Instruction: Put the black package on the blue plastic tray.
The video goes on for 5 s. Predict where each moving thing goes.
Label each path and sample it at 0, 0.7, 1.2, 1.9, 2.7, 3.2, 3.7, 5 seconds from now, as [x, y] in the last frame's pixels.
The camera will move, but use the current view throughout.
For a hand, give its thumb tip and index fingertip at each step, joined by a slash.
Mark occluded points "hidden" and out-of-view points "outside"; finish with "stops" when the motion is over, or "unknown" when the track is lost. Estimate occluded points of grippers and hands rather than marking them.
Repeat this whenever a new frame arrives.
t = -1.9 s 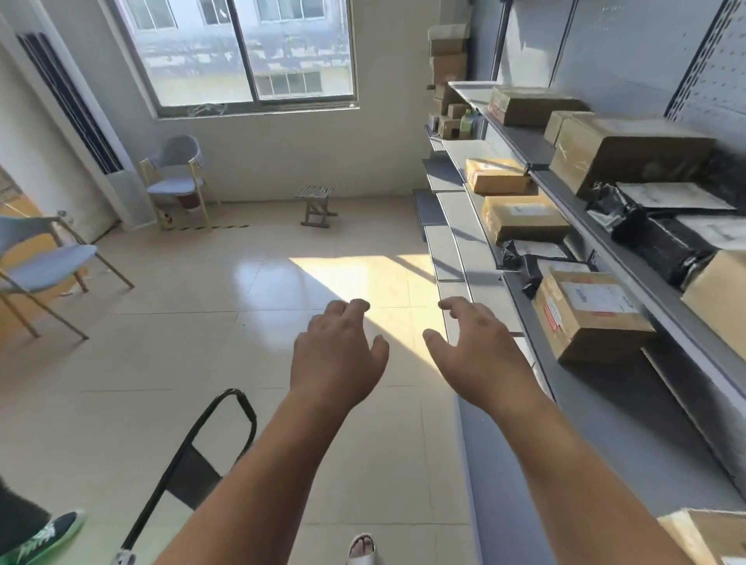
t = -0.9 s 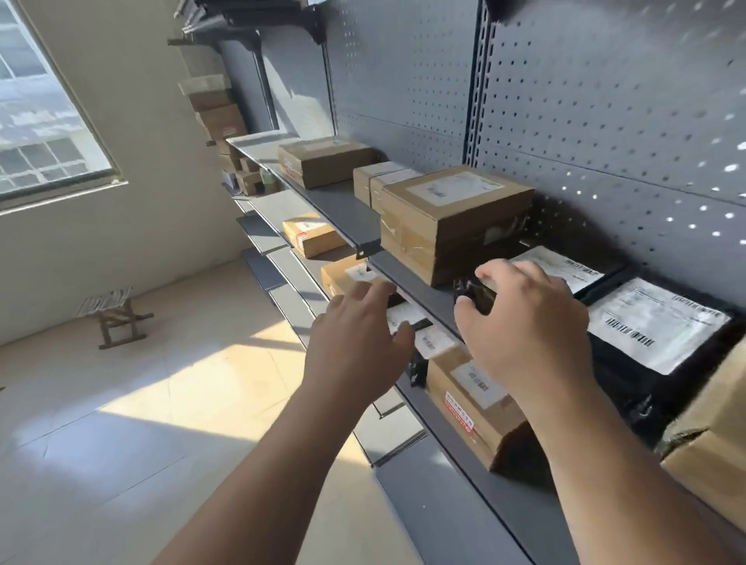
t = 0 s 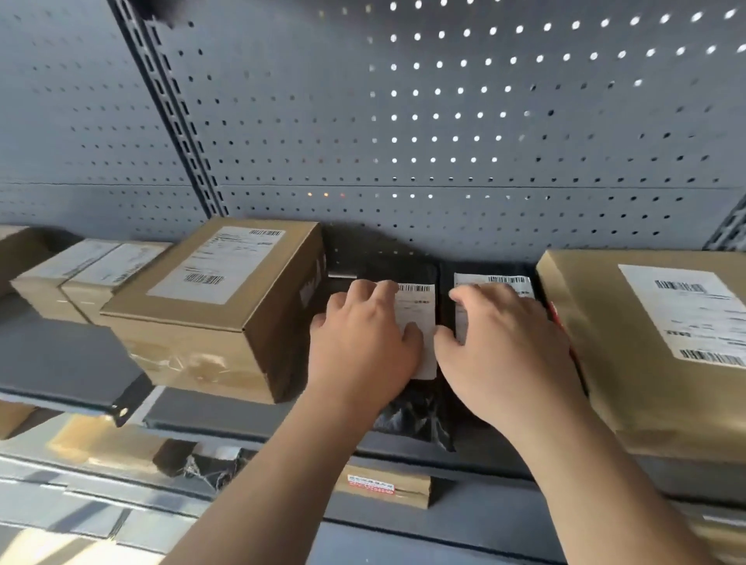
black plastic package with white label: [390, 347] [390, 347] [378, 359] [360, 355] [503, 350] hidden hidden hidden
black plastic package with white label: [501, 338] [501, 338] [487, 343] [485, 361] outside hidden hidden hidden
left hand: [414, 315]/[395, 274] [443, 332]/[412, 290] [430, 373]/[393, 302] [410, 385]/[382, 295] [603, 451]/[577, 235] unknown
right hand: [441, 325]/[451, 302] [454, 314]/[471, 298] [435, 335]/[479, 309] [428, 351]/[480, 312] outside unknown

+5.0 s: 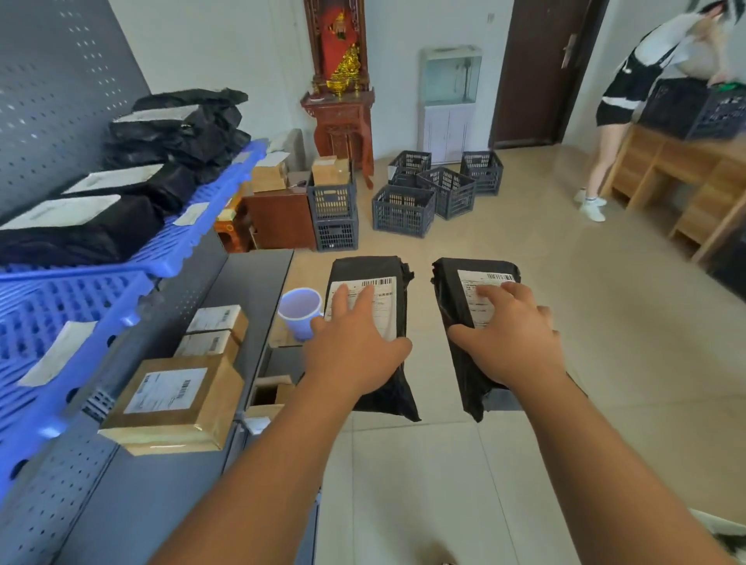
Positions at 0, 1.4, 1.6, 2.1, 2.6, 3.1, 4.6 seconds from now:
black plastic package with white label: [367, 330] [325, 167] [310, 152] [266, 131] [175, 123] [100, 142] [118, 143]
black plastic package with white label: [484, 330] [375, 154] [351, 136] [297, 113] [213, 102] [151, 119] [153, 118]
left hand: [402, 337]/[366, 282] [350, 158]/[320, 133] [334, 148]/[298, 122] [284, 142]/[234, 113] [191, 143]/[116, 108] [111, 156]/[21, 131] [67, 137]/[5, 146]
right hand: [453, 327]/[479, 285] [364, 142]/[368, 122] [342, 127]/[340, 107] [286, 116]/[268, 92] [192, 110]/[169, 81] [122, 124]/[95, 104] [81, 118]/[60, 116]

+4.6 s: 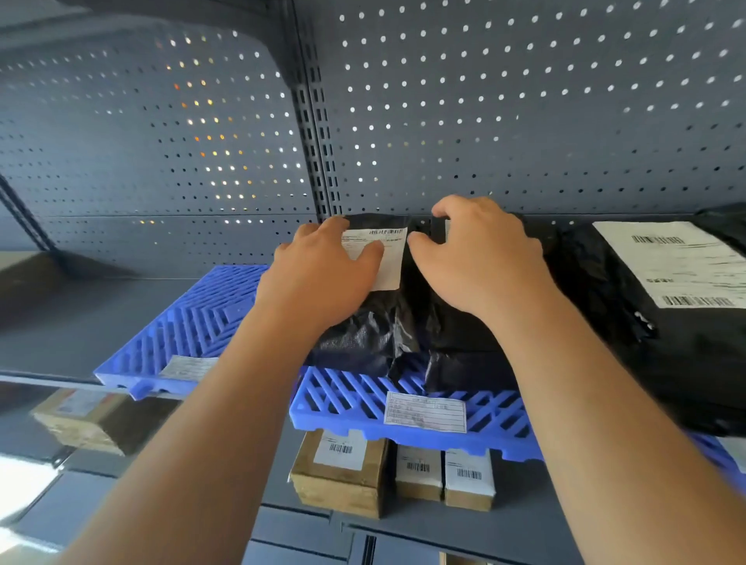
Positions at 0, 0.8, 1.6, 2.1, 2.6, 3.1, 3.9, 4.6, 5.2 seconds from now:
black plastic package with white label: [367, 289] [305, 314] hidden hidden hidden hidden hidden hidden hidden
black plastic package with white label: [472, 291] [378, 310] hidden hidden hidden hidden hidden hidden hidden
left hand: [376, 241]/[346, 218] [47, 328]/[31, 296] outside outside outside outside outside outside outside
right hand: [414, 229]/[432, 209] [57, 310]/[101, 271] outside outside outside outside outside outside outside

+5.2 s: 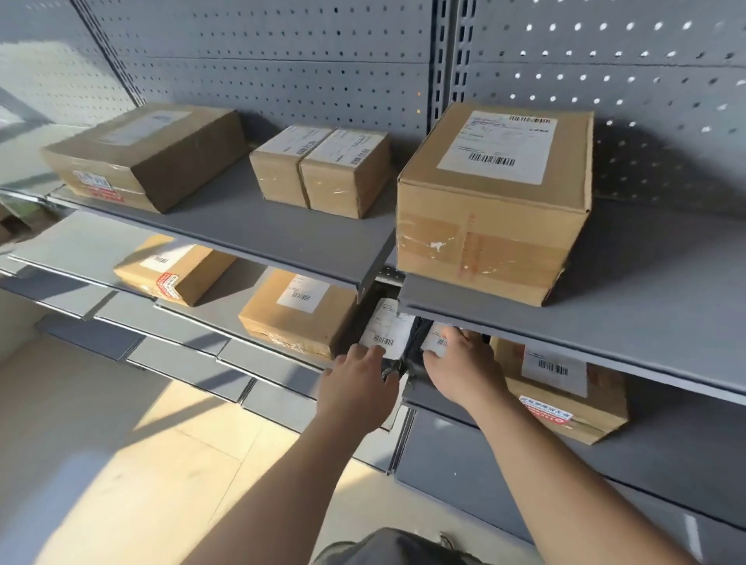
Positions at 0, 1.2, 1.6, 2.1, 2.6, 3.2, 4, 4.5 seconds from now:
crinkled black package with white label: [382, 332] [382, 332] [391, 333] [385, 336] [361, 341] [347, 381] outside outside
boxy black package with white label: [445, 344] [445, 344] [453, 338] [444, 355] [430, 374] [416, 449] outside hidden
left hand: [395, 368]/[383, 351] [406, 334]/[397, 307] [414, 346]/[399, 307] [408, 348]/[389, 306] [390, 352]/[370, 302] [372, 412]/[368, 342] outside unknown
right hand: [430, 349]/[442, 336] [419, 322]/[455, 318] [423, 327]/[462, 313] [416, 337]/[450, 327] [404, 345]/[448, 330] [389, 416]/[448, 412] outside unknown

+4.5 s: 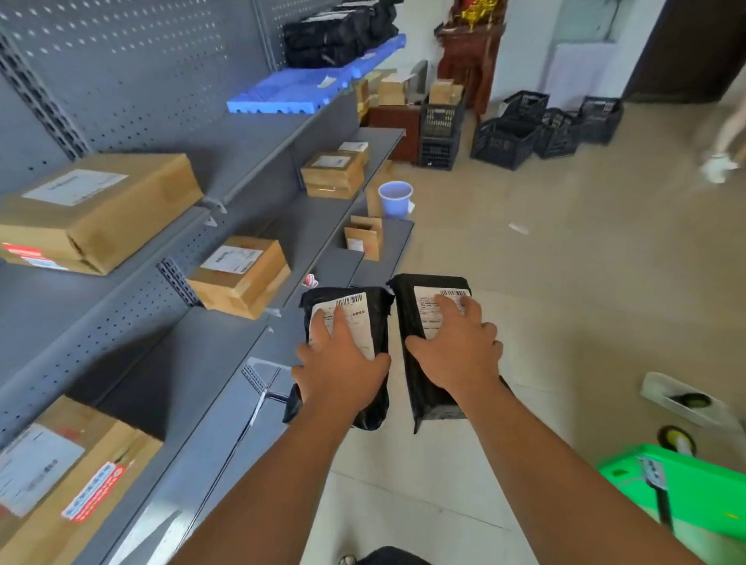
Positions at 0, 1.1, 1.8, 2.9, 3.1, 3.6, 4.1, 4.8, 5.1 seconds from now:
crinkled black package with white label: [344, 353] [445, 188] [479, 133] [488, 73] [476, 64] [439, 50] [416, 33] outside outside
boxy black package with white label: [441, 345] [512, 205] [535, 144] [529, 76] [513, 64] [468, 45] [436, 22] outside outside
left hand: [384, 347]/[336, 304] [470, 188]/[451, 159] [500, 130]/[481, 108] [504, 69]/[487, 54] [492, 59]/[472, 45] [452, 46]/[431, 30] [428, 27]/[406, 9] outside outside
right hand: [408, 332]/[440, 295] [494, 186]/[523, 170] [524, 125]/[546, 114] [521, 61]/[535, 51] [506, 49]/[516, 39] [463, 33]/[467, 20] [434, 13]/outside outside outside

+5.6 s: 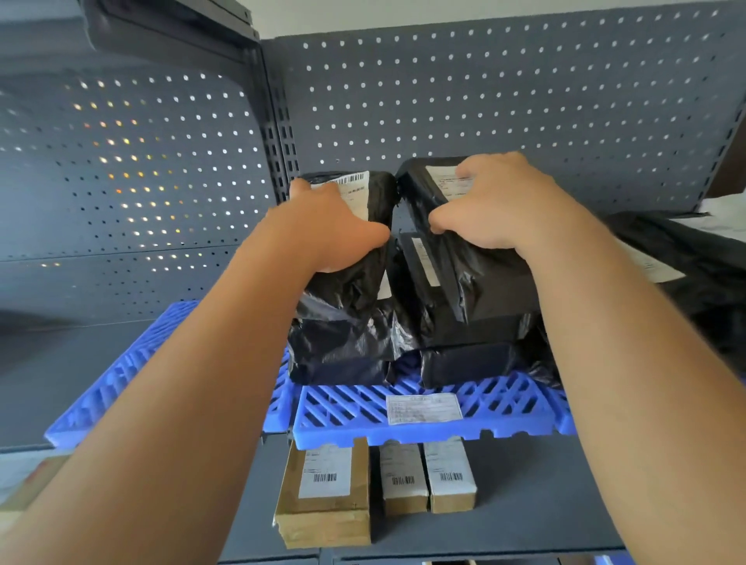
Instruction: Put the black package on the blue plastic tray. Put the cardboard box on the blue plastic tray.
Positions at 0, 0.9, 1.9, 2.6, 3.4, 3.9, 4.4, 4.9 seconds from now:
crinkled black package with white label: [344, 239] [358, 268] [341, 269] [341, 269] [341, 269] [341, 269] hidden hidden
boxy black package with white label: [469, 237] [469, 257] [466, 268] [466, 268] [466, 268] [466, 268] hidden hidden
left hand: [377, 231]/[336, 200] [397, 195]/[361, 164] [390, 264]/[365, 211] [321, 484]/[329, 427] [423, 517]/[414, 486] [428, 496]/[415, 470] [422, 476]/[406, 448] [431, 477]/[418, 454]
right hand: [432, 221]/[459, 179] [407, 188]/[422, 186] [432, 236]/[428, 211] [375, 462]/[369, 433] [465, 497]/[470, 478] [459, 486]/[472, 473] [433, 467]/[445, 440] [440, 470]/[447, 444]

